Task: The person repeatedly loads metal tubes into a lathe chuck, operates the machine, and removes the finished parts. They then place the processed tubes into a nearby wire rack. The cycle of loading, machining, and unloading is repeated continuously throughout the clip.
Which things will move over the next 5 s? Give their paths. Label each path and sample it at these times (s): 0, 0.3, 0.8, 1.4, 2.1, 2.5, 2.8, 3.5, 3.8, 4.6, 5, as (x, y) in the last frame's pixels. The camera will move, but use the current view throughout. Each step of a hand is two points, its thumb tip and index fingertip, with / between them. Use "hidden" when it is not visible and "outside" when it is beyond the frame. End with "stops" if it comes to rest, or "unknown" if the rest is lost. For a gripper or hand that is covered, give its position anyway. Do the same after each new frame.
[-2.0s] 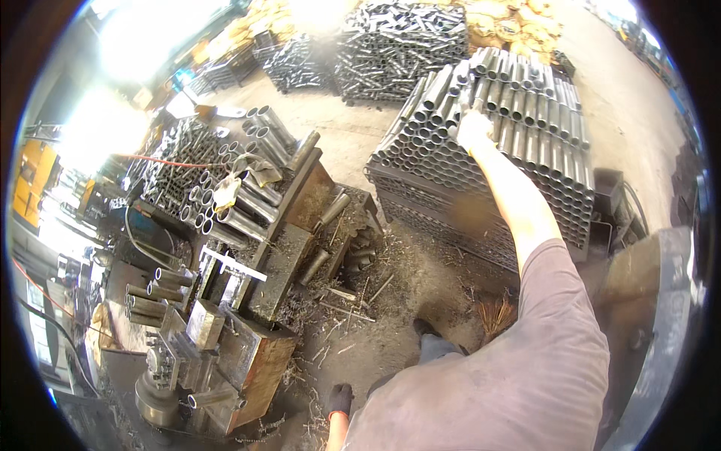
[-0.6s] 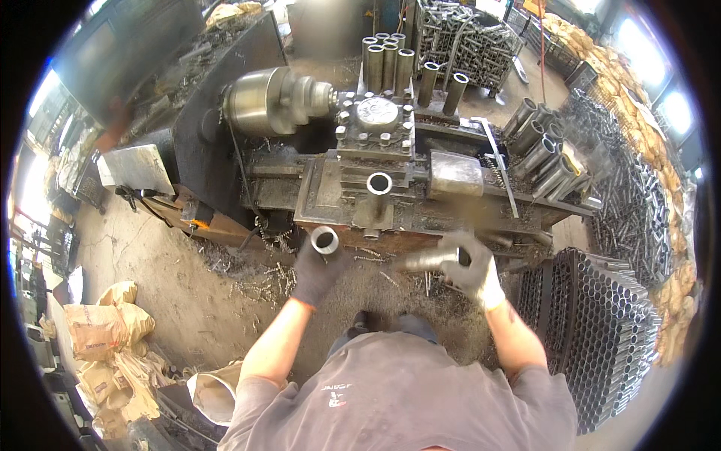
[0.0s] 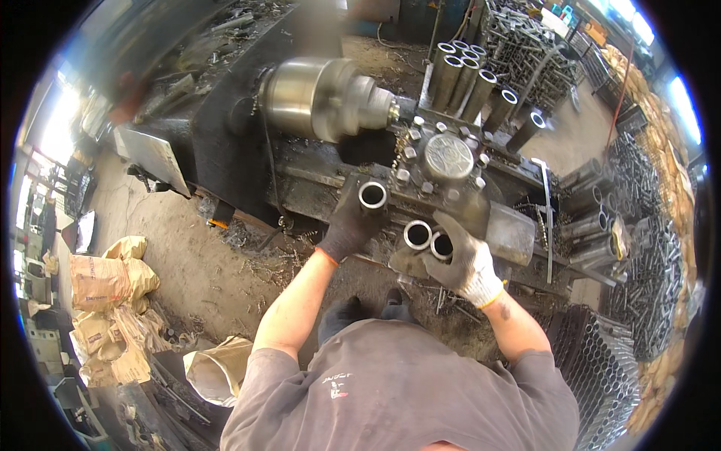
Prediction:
steel tube: (367, 204) (372, 208) (372, 208) (372, 208) (372, 208) (372, 208) (372, 208) (355, 92) (422, 125) (394, 106) (396, 108)
steel tube: (395, 110) (395, 110) (395, 110) (395, 110) (395, 110) (417, 116) (448, 139) hidden hidden hidden hidden
left hand: (384, 214)/(375, 190) (306, 229)/(304, 218) (224, 230)/(219, 228) (269, 242)/(269, 239) (360, 180)/(352, 170) (404, 123)/(405, 102) (397, 120)/(397, 103) (341, 103)/(346, 92) (287, 197)/(289, 194) (202, 239)/(212, 249) (196, 233)/(200, 235)
right hand: (431, 255)/(444, 212) (476, 253)/(470, 215) (422, 148)/(424, 140) (411, 121)/(401, 116) (418, 120)/(420, 117) (426, 133)/(411, 132) (473, 156)/(470, 150) (393, 131)/(400, 120) (451, 143)/(459, 136) (395, 123)/(393, 110) (472, 147)/(471, 139)

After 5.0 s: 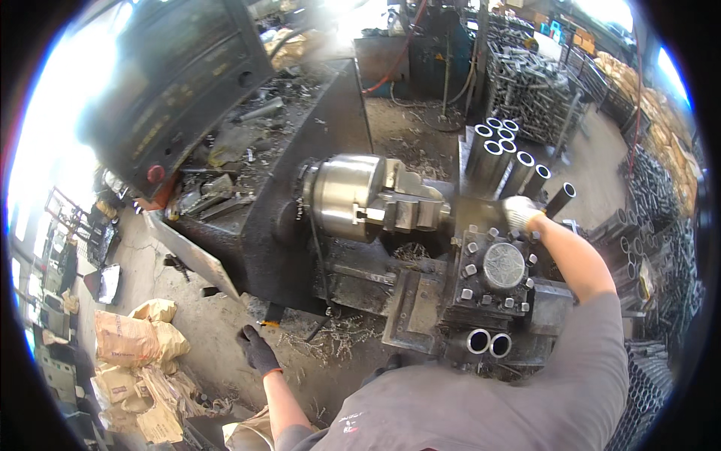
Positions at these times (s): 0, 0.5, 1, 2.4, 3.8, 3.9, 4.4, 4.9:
steel tube: hidden (598, 206) (484, 416) outside stops
left hand: (243, 324)/(246, 325) (202, 147)/(180, 129) (428, 411)/(427, 365) outside outside outside outside outside
right hand: (510, 224)/(507, 215) (586, 211)/(594, 201) (470, 423)/(461, 408) outside unknown

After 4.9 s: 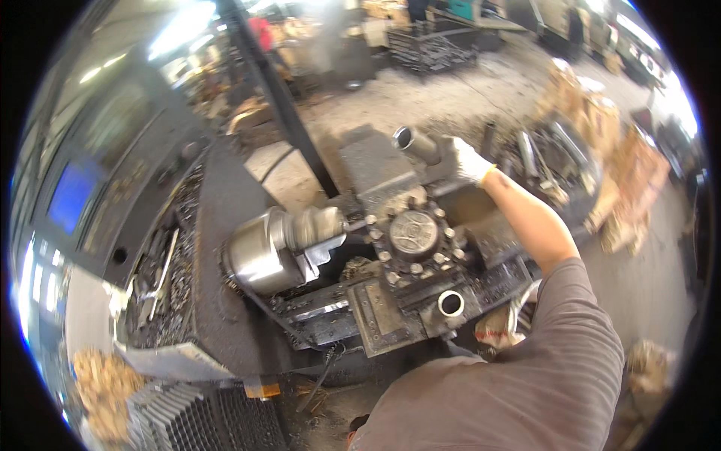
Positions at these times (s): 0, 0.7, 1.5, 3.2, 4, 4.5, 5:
steel tube: (445, 309) (440, 307) (371, 211) (341, 219) (341, 219) hidden hidden
left hand: (369, 410)/(366, 408) (362, 367)/(359, 362) (285, 403)/(285, 402) (234, 304)/(205, 293) (324, 343)/(318, 345) outside (492, 437)/(493, 436)
right hand: (434, 174)/(430, 157) (448, 323)/(445, 299) (399, 210)/(396, 205) (439, 284)/(424, 273) (420, 340)/(407, 335) (367, 419)/(363, 419) (368, 393)/(367, 390)

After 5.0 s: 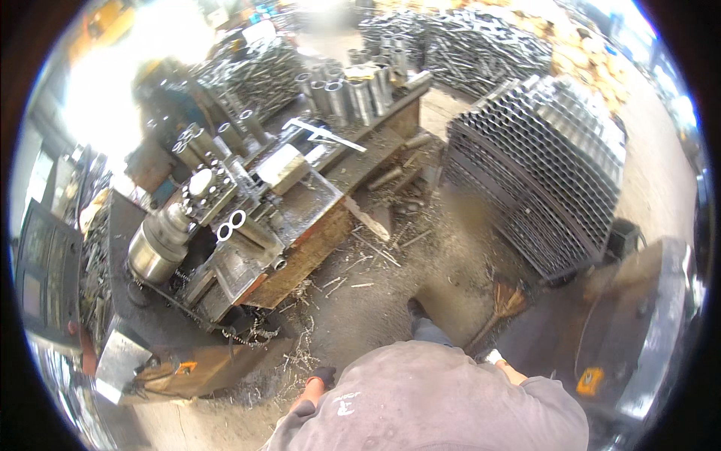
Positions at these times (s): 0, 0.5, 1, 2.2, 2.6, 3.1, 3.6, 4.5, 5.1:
steel tube: (239, 241) (239, 241) (239, 241) (239, 241) (239, 241) (239, 241) (239, 241) (195, 203) (212, 185)
steel tube: hidden (185, 208) (185, 208) (185, 208) (185, 208) (197, 208) (232, 187) hidden hidden
left hand: (335, 376)/(331, 372) (335, 327)/(331, 330) (232, 376)/(232, 381) (339, 392)/(338, 394) (298, 367)/(300, 365) (307, 365)/(309, 365) (229, 317)/(227, 315) (172, 201)/(173, 199) (153, 197)/(142, 195)
right hand: (475, 362)/(475, 361) (460, 270)/(460, 275) (430, 244)/(433, 245) (181, 204)/(180, 206) (202, 202)/(204, 199) (214, 212)/(216, 210) (262, 173)/(259, 170) (200, 171)/(195, 161) (231, 173)/(231, 164)

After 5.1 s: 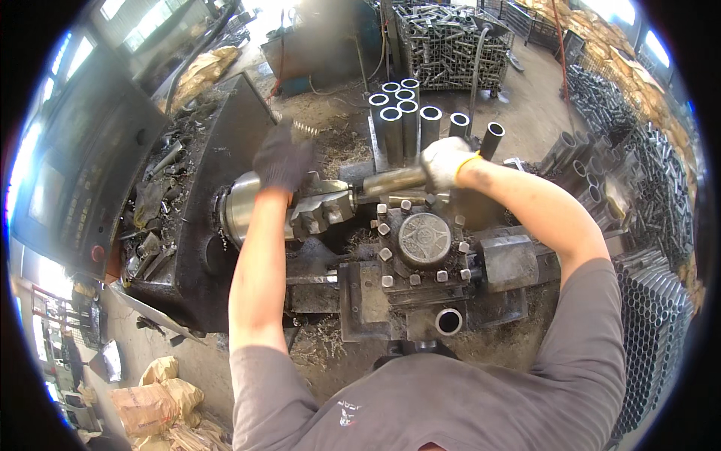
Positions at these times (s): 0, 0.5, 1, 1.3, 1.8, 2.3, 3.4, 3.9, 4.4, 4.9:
steel tube: (400, 179) (391, 195) (384, 194) (351, 193) (354, 204) (354, 204) hidden hidden hidden hidden
steel tube: hidden hidden hidden (425, 198) (458, 152) (568, 298) outside outside stops
left hand: (308, 141)/(290, 123) (237, 365)/(253, 364) (227, 360)/(242, 366) (231, 357)/(242, 365) (148, 287)/(132, 279) (197, 282)/(180, 268) outside outside outside outside
right hand: (436, 188)/(441, 173) (429, 205)/(428, 193) (408, 206)/(407, 192) (366, 209)/(352, 188) (460, 170)/(467, 156) (564, 291)/(568, 262) outside outside unknown

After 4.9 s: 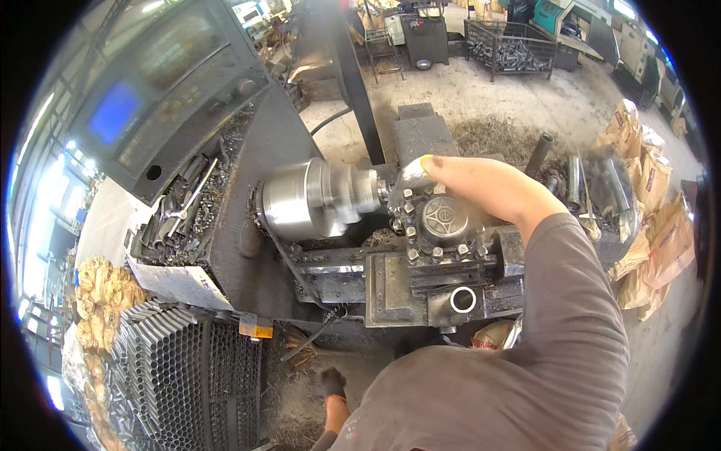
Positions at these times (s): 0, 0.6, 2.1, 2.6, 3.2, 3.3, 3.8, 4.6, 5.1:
steel tube: (454, 306) (454, 306) (454, 306) (411, 215) (389, 184) (376, 182) (378, 188) (378, 188) hidden
steel tube: (383, 191) (383, 191) (517, 286) hidden hidden hidden hidden hidden hidden
left hand: (344, 371)/(342, 370) (353, 390)/(350, 387) (302, 265)/(281, 253) (304, 316)/(305, 312) (255, 340)/(261, 337) (255, 341)/(261, 340) (246, 314)/(226, 316) (360, 341)/(353, 337) outside
right hand: (395, 194)/(401, 188) (404, 181)/(403, 177) (527, 316)/(531, 288) (454, 216)/(443, 194) (397, 197)/(385, 179) (382, 198)/(370, 172) (486, 210)/(471, 186) (404, 344)/(390, 338) (377, 347)/(377, 343)

